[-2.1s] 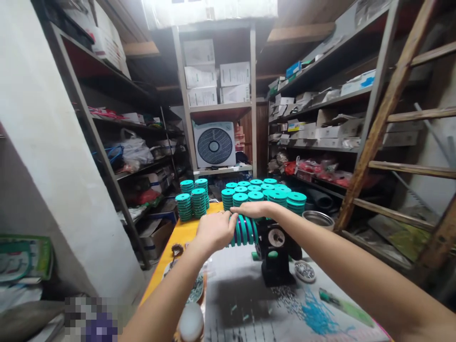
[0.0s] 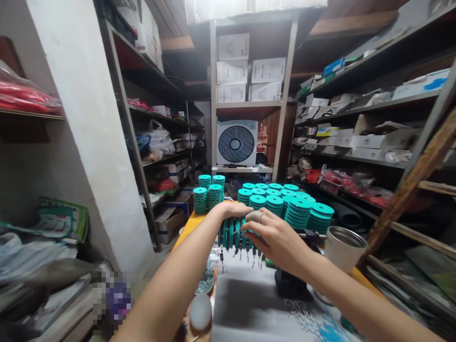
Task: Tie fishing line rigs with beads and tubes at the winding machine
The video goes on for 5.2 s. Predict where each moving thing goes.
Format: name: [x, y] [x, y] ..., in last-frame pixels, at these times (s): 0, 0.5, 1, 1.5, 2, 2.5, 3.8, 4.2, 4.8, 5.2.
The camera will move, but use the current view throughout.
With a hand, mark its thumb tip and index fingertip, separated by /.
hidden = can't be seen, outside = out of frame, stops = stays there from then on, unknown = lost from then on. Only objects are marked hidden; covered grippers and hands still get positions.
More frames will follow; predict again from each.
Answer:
row of teal foam line spools: [241, 234] [231, 235] [238, 233] [244, 231] [247, 227] [248, 227] stops
right hand: [246, 231]/[243, 232] [239, 236]/[234, 242] [269, 212]/[263, 205] [259, 215]/[259, 209] [279, 299]/[274, 300] [266, 301]/[259, 304] [255, 226]/[251, 229] [256, 228]/[252, 231] [255, 230]/[251, 232] [258, 233]/[253, 236]

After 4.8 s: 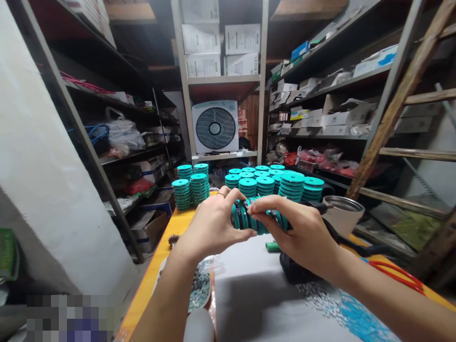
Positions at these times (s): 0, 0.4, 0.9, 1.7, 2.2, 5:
row of teal foam line spools: [248, 216] [249, 216] [250, 215] [257, 214] [257, 212] [257, 216]
right hand: [258, 213]/[254, 216] [262, 217]/[257, 222] [265, 222]/[256, 230] [301, 272]/[272, 268] [309, 291]/[309, 304] unknown

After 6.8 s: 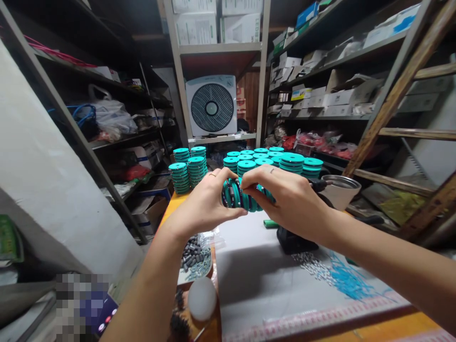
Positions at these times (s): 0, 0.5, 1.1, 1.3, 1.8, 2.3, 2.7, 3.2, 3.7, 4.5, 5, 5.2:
row of teal foam line spools: [244, 195] [242, 196] [240, 194] [248, 191] [253, 192] [250, 193] [249, 194] [246, 193] [249, 190] [262, 186] stops
fishing line rig with dark sinker: hidden hidden hidden hidden hidden hidden hidden [301, 286] hidden hidden [292, 275] [272, 237]
left hand: [247, 210]/[238, 189] [242, 215]/[241, 182] [244, 214]/[242, 183] [243, 211]/[242, 183] [243, 212]/[242, 179] [234, 224]/[234, 175] [234, 215]/[233, 181] [234, 212]/[232, 181] [245, 212]/[232, 179] [267, 200]/[255, 178] stops
right hand: [249, 186]/[244, 193] [259, 191]/[248, 202] [254, 200]/[249, 211] [254, 206]/[247, 210] [306, 263]/[307, 270] [309, 261]/[305, 268] [309, 251]/[302, 258] [297, 152]/[317, 146] [282, 165]/[291, 164] [289, 176]/[285, 185] [285, 179]/[283, 189] [285, 181]/[282, 192]

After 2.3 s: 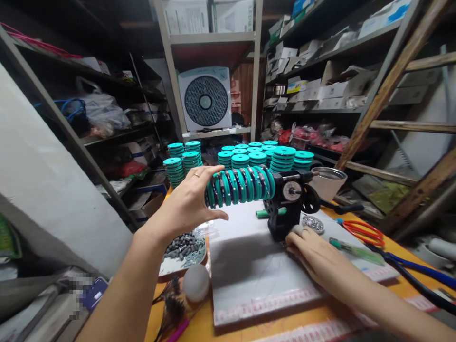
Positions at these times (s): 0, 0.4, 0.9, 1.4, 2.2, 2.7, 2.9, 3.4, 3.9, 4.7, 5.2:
row of teal foam line spools: [239, 186] [239, 187] [235, 186] [237, 182] [249, 179] [249, 180] [249, 179] [248, 182] [246, 180] [251, 181] [247, 181]
fishing line rig with dark sinker: hidden hidden [285, 269] hidden hidden [276, 259] [259, 226] [265, 228] [260, 231] stops
left hand: [225, 215]/[224, 169] [224, 207]/[223, 174] [224, 204]/[222, 175] [233, 204]/[222, 173] [255, 192]/[245, 171] [257, 194]/[244, 172] [256, 193]/[245, 171] [251, 197]/[246, 168] [252, 193]/[247, 169] [252, 199]/[243, 162] [249, 198]/[238, 166]
right hand: [295, 247]/[291, 254] [292, 237]/[285, 244] [283, 146]/[300, 140] [268, 158]/[276, 157] [273, 169]/[269, 177] [270, 171]/[268, 181] [270, 173]/[267, 183] [271, 181]/[262, 189] [264, 187]/[260, 198] [299, 252]/[300, 256] [303, 244]/[296, 252]

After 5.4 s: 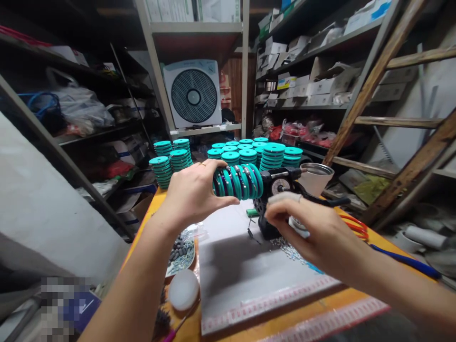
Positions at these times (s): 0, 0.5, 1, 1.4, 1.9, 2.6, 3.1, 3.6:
row of teal foam line spools: [234, 182] [228, 184] [229, 184] [228, 184] [233, 180] [223, 187] [224, 188] [211, 191]
left hand: [236, 198]/[226, 167] [235, 197]/[224, 169] [232, 200]/[226, 169] [233, 198]/[228, 170] [234, 196]/[228, 169] [208, 219]/[203, 162] [211, 209]/[212, 174] [214, 210]/[210, 177]
right hand: [276, 216]/[271, 222] [243, 174]/[233, 181] [248, 179]/[237, 187] [247, 182]/[237, 194] [253, 206]/[237, 202] [277, 246]/[279, 252] [272, 241]/[267, 249] [218, 190]/[215, 199]

